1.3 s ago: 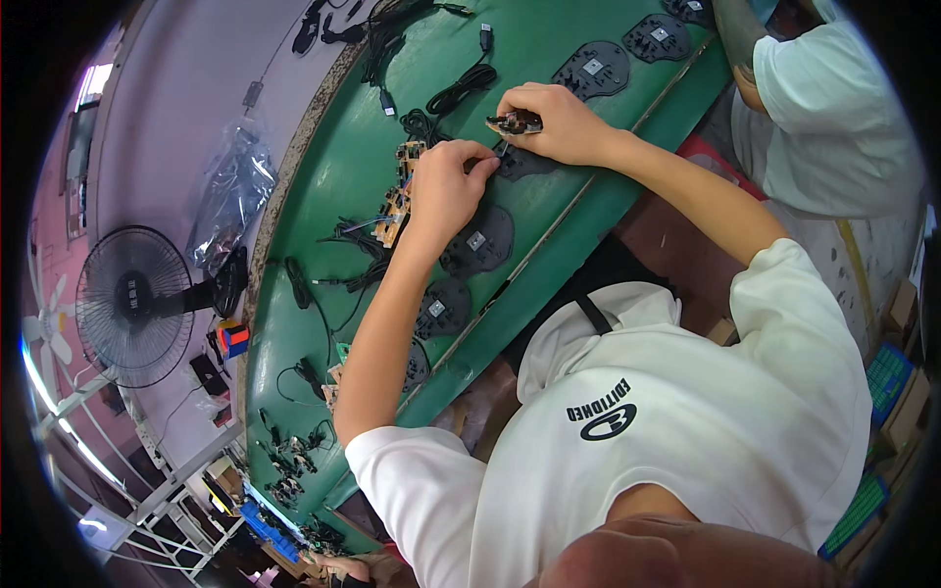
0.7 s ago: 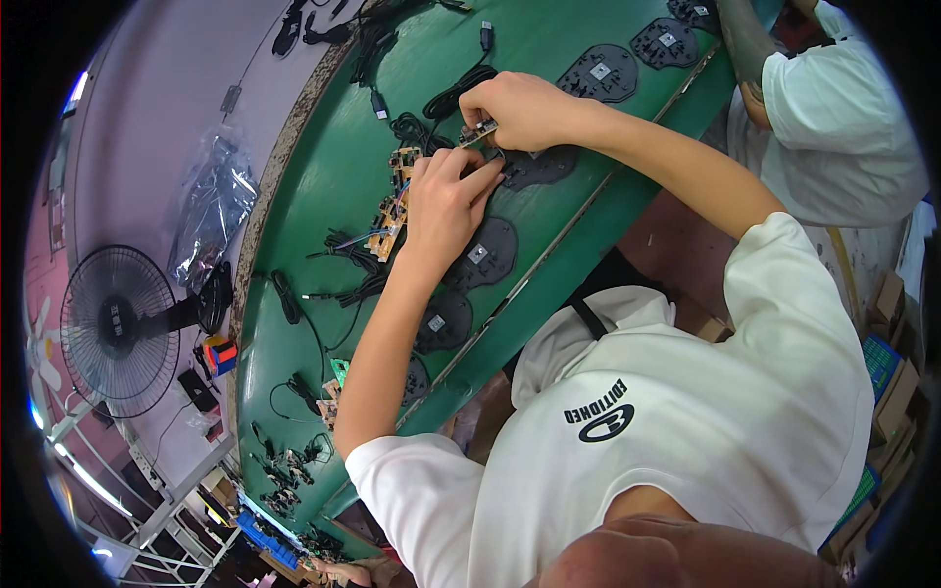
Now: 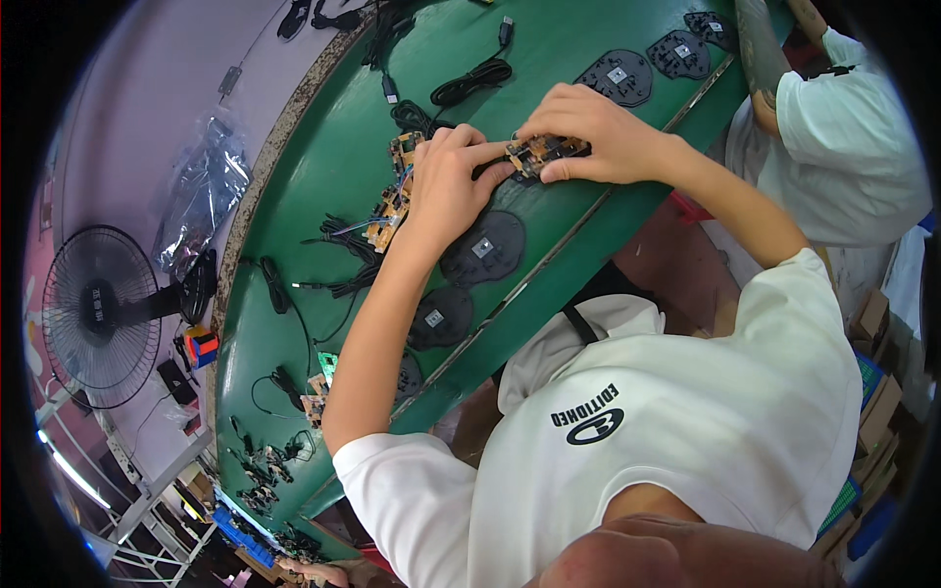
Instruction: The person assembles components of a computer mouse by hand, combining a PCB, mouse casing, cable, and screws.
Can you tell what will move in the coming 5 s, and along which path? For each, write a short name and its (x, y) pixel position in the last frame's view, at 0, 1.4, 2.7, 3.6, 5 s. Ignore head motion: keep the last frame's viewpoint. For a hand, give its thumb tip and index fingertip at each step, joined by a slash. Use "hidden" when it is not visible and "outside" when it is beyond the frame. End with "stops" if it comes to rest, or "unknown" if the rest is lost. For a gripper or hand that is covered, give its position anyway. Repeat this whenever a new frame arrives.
mouse circuit board with USB cable: (544, 151) (540, 158) (526, 107) (547, 70) (547, 70)
mouse circuit board with USB cable: (404, 151) (404, 151) (404, 151) (308, 75) (536, 282)
mouse circuit board with USB cable: (385, 220) (385, 220) (385, 220) (362, 168) (382, 137)
black mouse bottom casing: (547, 162) (555, 165) (544, 117) (566, 75) (566, 75)
left hand: (505, 168)/(505, 145) (522, 186)/(509, 152) (493, 155)/(473, 121) (371, 174)/(341, 152) (466, 253)/(462, 240)
right hand: (548, 175)/(526, 136) (569, 162)/(550, 141) (572, 115)/(565, 81) (352, 82)/(363, 54) (543, 265)/(542, 233)

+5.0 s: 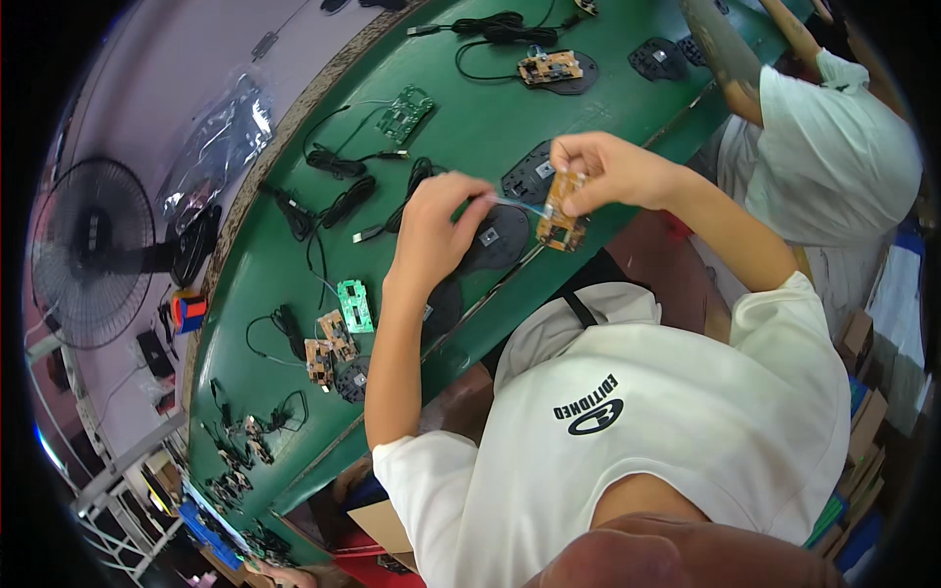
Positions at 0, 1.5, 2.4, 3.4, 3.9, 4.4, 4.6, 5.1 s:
mouse circuit board with USB cable: (563, 210) (563, 141) (548, 135) (540, 119) (578, 141) (579, 145) (584, 144) (593, 131)
black mouse bottom casing: (532, 175) (532, 175) (532, 175) (532, 175) (532, 175) (532, 175) (532, 175) (596, 151)
left hand: (488, 202)/(486, 190) (516, 202)/(520, 191) (521, 193)/(516, 188) (538, 189)/(539, 158) (536, 188)/(538, 158) (542, 185)/(547, 154) (557, 187)/(544, 148) (578, 181)/(558, 150)
right hand: (563, 207)/(562, 182) (548, 172)/(551, 135) (539, 144)/(543, 126) (536, 142)/(532, 116) (584, 178)/(563, 137) (590, 184)/(565, 140) (596, 183)/(568, 141) (612, 155)/(586, 128)

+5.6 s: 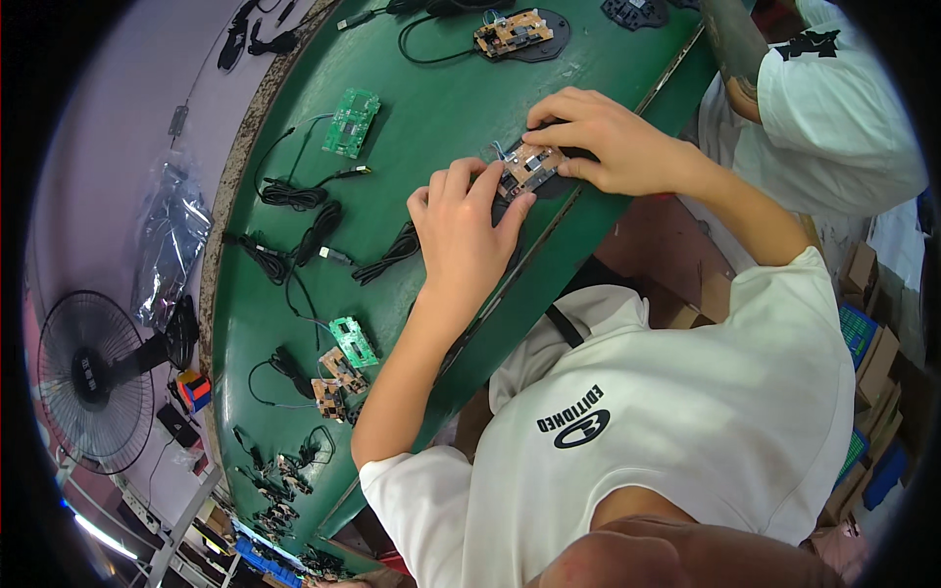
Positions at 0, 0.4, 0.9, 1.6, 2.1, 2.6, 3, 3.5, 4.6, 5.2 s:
mouse circuit board with USB cable: (526, 168) (536, 164) (542, 177) (536, 133) (554, 102) stops
mouse circuit board with USB cable: (350, 122) (350, 122) (350, 122) (350, 122) (243, 93) (92, 308) (228, 345) (497, 247) (506, 212) (505, 202)
black mouse bottom casing: (541, 176) (551, 176) (559, 189) (557, 140) (578, 114) stops
left hand: (523, 199)/(500, 169) (525, 201)/(506, 167) (527, 195)/(504, 161) (507, 161)/(473, 116) (350, 325)/(327, 312) (398, 145)/(379, 135) (360, 250)/(337, 251) (437, 284)/(430, 274) (481, 302)/(471, 299) (449, 249)/(447, 245)
right hand: (569, 165)/(531, 143) (571, 172)/(541, 144) (572, 167)/(544, 141) (555, 91)/(530, 70) (272, 94)/(273, 58) (136, 273)/(131, 240) (197, 274)/(245, 259) (520, 227)/(484, 226) (529, 221)/(517, 212) (505, 251)/(457, 205)

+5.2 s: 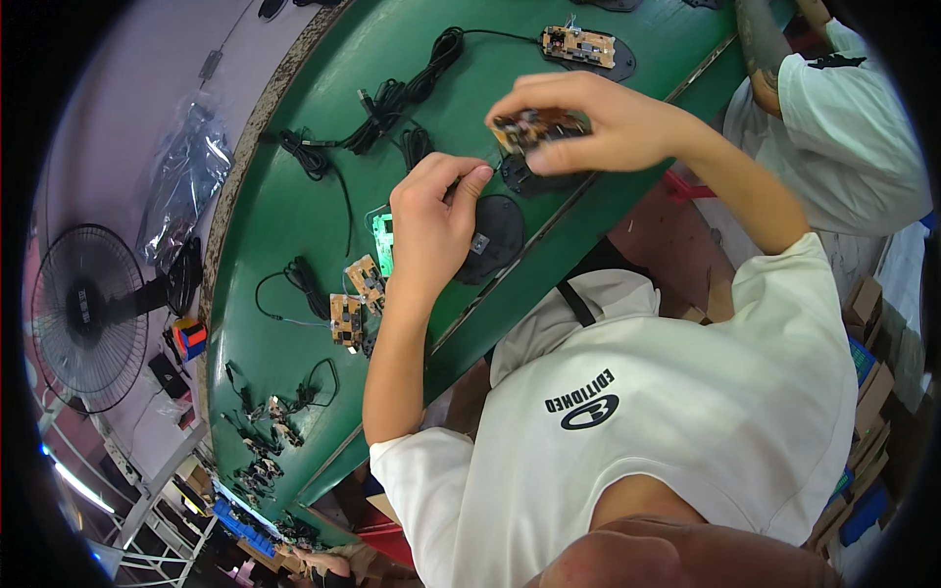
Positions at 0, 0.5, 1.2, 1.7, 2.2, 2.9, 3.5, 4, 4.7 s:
mouse circuit board with USB cable: (538, 129) (532, 146) (534, 136) (549, 122) (514, 114) (572, 138) (558, 142) (570, 128) (570, 133)
black mouse bottom casing: (535, 173) (535, 173) (535, 173) (535, 173) (535, 173) (535, 173) (535, 173) (582, 140) (583, 149)
left hand: (483, 169)/(481, 167) (506, 186)/(495, 188) (505, 178)/(485, 182) (516, 172)/(517, 159) (525, 170)/(529, 143) (526, 162)/(527, 133) (528, 162)/(533, 131) (554, 167)/(530, 137) (547, 168)/(528, 131)
right hand: (538, 162)/(498, 122) (531, 146)/(511, 133) (533, 140)/(517, 125) (547, 127)/(547, 111) (528, 121)/(517, 97) (573, 163)/(555, 118) (582, 164)/(544, 121) (598, 155)/(561, 108) (604, 147)/(579, 119)

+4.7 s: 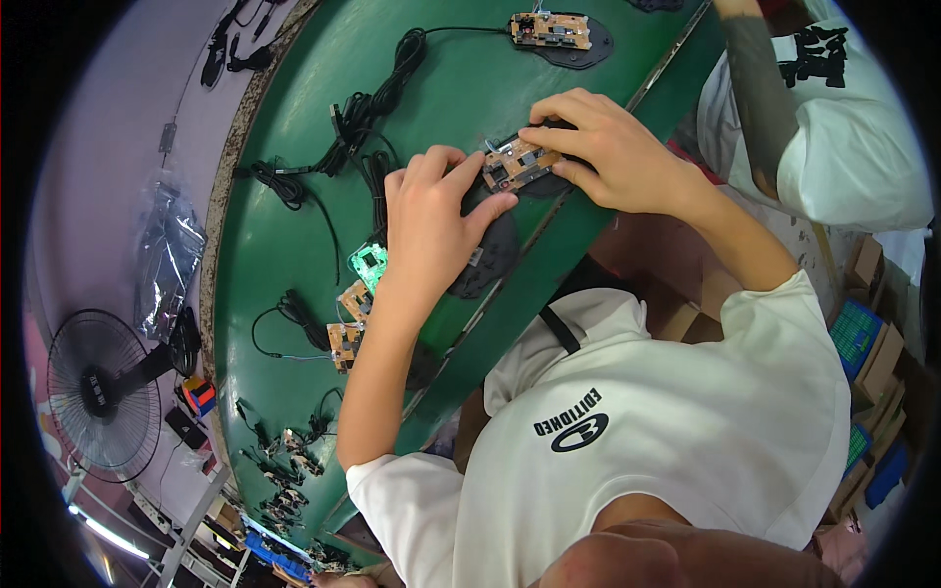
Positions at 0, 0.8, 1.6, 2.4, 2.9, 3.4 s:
mouse circuit board with USB cable: (520, 162) (522, 158) (523, 150) (528, 142) (531, 137) (531, 132)
black mouse bottom casing: (537, 173) (544, 166) (551, 158) (551, 148) stops
left hand: (503, 197)/(479, 163) (482, 187)/(478, 179) (487, 196)/(479, 180) (521, 173)/(502, 142) (521, 166)/(506, 138) (520, 164)/(502, 134)
right hand: (560, 165)/(530, 142) (567, 155)/(536, 132) (563, 146)/(535, 127) (564, 141)/(537, 119) stops

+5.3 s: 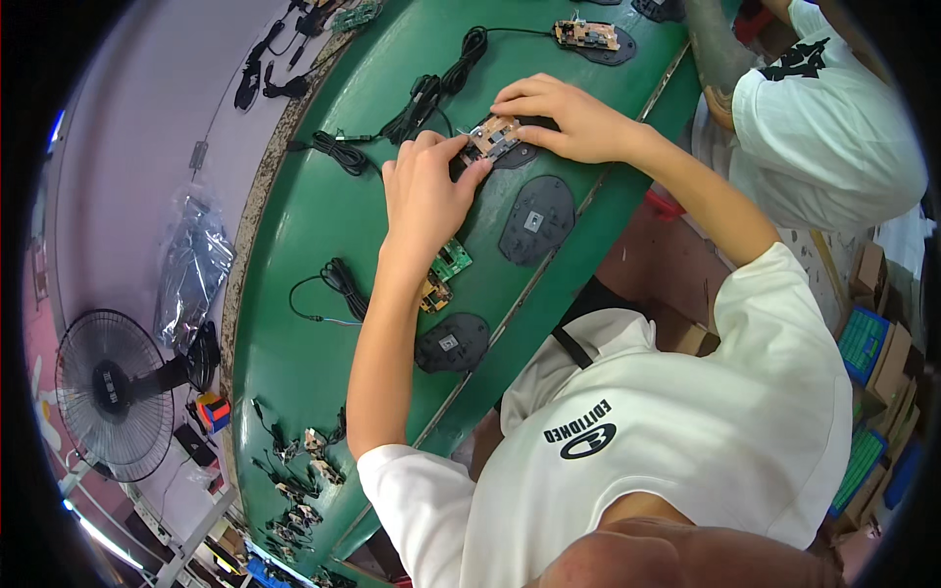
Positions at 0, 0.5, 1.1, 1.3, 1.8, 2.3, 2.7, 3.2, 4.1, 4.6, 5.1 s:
mouse circuit board with USB cable: (491, 138) (492, 143) (498, 144) (497, 145) (500, 143) (498, 146) (490, 144) (496, 152) (473, 201) stops
black mouse bottom casing: (507, 147) (509, 152) (514, 153) (515, 152) (518, 151) (515, 153) (509, 149) (513, 154) (496, 181) stops
black mouse bottom casing: (537, 219) (537, 219) (537, 219) (537, 219) (537, 219) (537, 219) (537, 219) (537, 219) (537, 220) (556, 142) (549, 184)
black mouse bottom casing: (451, 343) (451, 343) (451, 343) (451, 343) (451, 343) (451, 343) (451, 343) (451, 343) (456, 342) (504, 257) (518, 222)
left hand: (485, 167)/(462, 141) (488, 165)/(465, 142) (492, 176)/(464, 143) (472, 178)/(449, 144) (470, 175)/(470, 162) (500, 169)/(468, 135) (501, 161)/(467, 125) (469, 118)/(482, 97) (458, 360)/(444, 326) (521, 272)/(497, 231) (532, 245)/(488, 211)
right hand: (518, 129)/(497, 116) (529, 131)/(503, 113) (537, 139)/(500, 100) (540, 140)/(505, 101) (541, 138)/(511, 102) (526, 138)/(505, 118) (512, 128)/(502, 105) (513, 142)/(496, 111) (542, 235)/(518, 171) (549, 158)/(543, 94) (546, 238)/(525, 215)

